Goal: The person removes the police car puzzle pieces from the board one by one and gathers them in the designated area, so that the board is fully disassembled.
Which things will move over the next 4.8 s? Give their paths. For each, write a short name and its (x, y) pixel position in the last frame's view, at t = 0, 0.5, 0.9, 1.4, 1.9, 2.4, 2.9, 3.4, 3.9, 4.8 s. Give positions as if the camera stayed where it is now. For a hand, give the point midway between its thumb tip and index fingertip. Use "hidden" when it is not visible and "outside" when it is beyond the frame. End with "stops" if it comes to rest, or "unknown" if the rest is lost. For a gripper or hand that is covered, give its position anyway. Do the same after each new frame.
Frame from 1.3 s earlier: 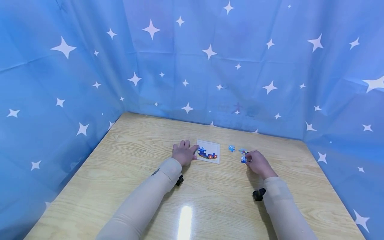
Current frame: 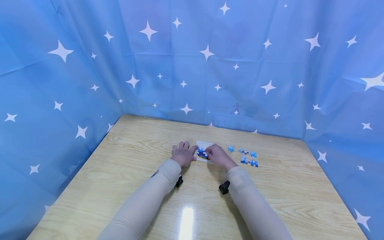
light and dark blue puzzle piece: (202, 151) (202, 151) (201, 151) (201, 150) (201, 149) (201, 150) (201, 148) (203, 149) (208, 149) (221, 151)
right hand: (211, 153) (210, 152) (210, 151) (207, 149) (207, 149) (207, 150) (207, 149) (210, 149) (214, 150) (227, 153)

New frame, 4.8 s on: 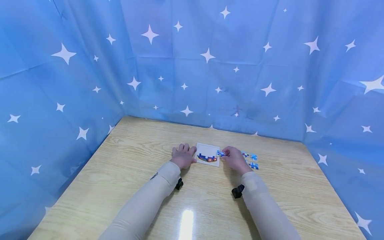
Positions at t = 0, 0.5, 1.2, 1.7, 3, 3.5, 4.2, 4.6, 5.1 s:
light and dark blue puzzle piece: (221, 153) (226, 155) (232, 158) (232, 159) hidden hidden hidden hidden hidden
right hand: (227, 155) (233, 157) (239, 160) (238, 160) (220, 162) stops

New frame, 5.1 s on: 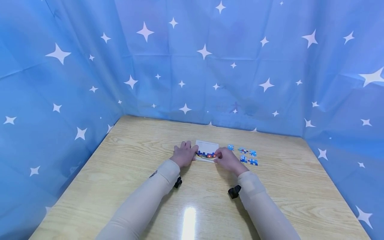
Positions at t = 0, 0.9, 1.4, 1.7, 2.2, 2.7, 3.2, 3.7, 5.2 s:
blue and red puzzle piece: (214, 155) (214, 155) (214, 155) (214, 155) (213, 155) (214, 154) (216, 155) (218, 155) (238, 161)
right hand: (219, 158) (219, 158) (219, 157) (219, 157) (219, 157) (219, 157) (222, 157) (224, 157) (244, 165)

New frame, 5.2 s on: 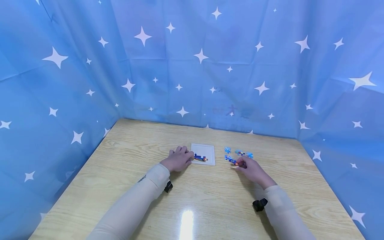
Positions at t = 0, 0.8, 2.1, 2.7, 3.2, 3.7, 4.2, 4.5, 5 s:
blue and red puzzle piece: (235, 163) (250, 172) hidden (252, 173) stops
right hand: (241, 167) (257, 175) (232, 160) (210, 160) stops

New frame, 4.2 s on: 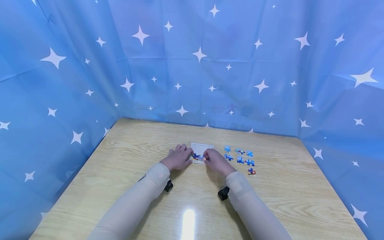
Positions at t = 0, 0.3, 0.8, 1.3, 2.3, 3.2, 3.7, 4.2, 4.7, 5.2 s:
dark blue puzzle piece with orange spot: (202, 157) (202, 157) (202, 158) (203, 158) (215, 160) (227, 165) (235, 167) (239, 170) stops
right hand: (208, 159) (208, 159) (208, 160) (210, 159) (223, 161) (235, 166) (243, 169) (248, 172) (247, 171) (242, 165)

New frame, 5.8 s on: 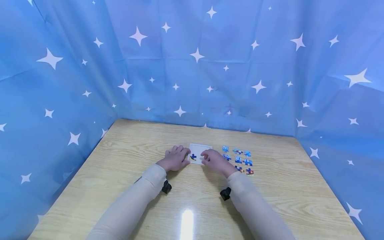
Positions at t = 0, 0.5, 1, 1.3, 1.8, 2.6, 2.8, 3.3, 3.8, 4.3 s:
dark blue corner puzzle piece: (193, 157) (193, 157) (193, 156) (193, 156) (195, 156) (201, 157) (204, 158) (212, 159) (223, 163) (227, 165)
right hand: (206, 159) (199, 159) (199, 158) (199, 158) (201, 159) (207, 160) (210, 160) (218, 161) (230, 166) (232, 168)

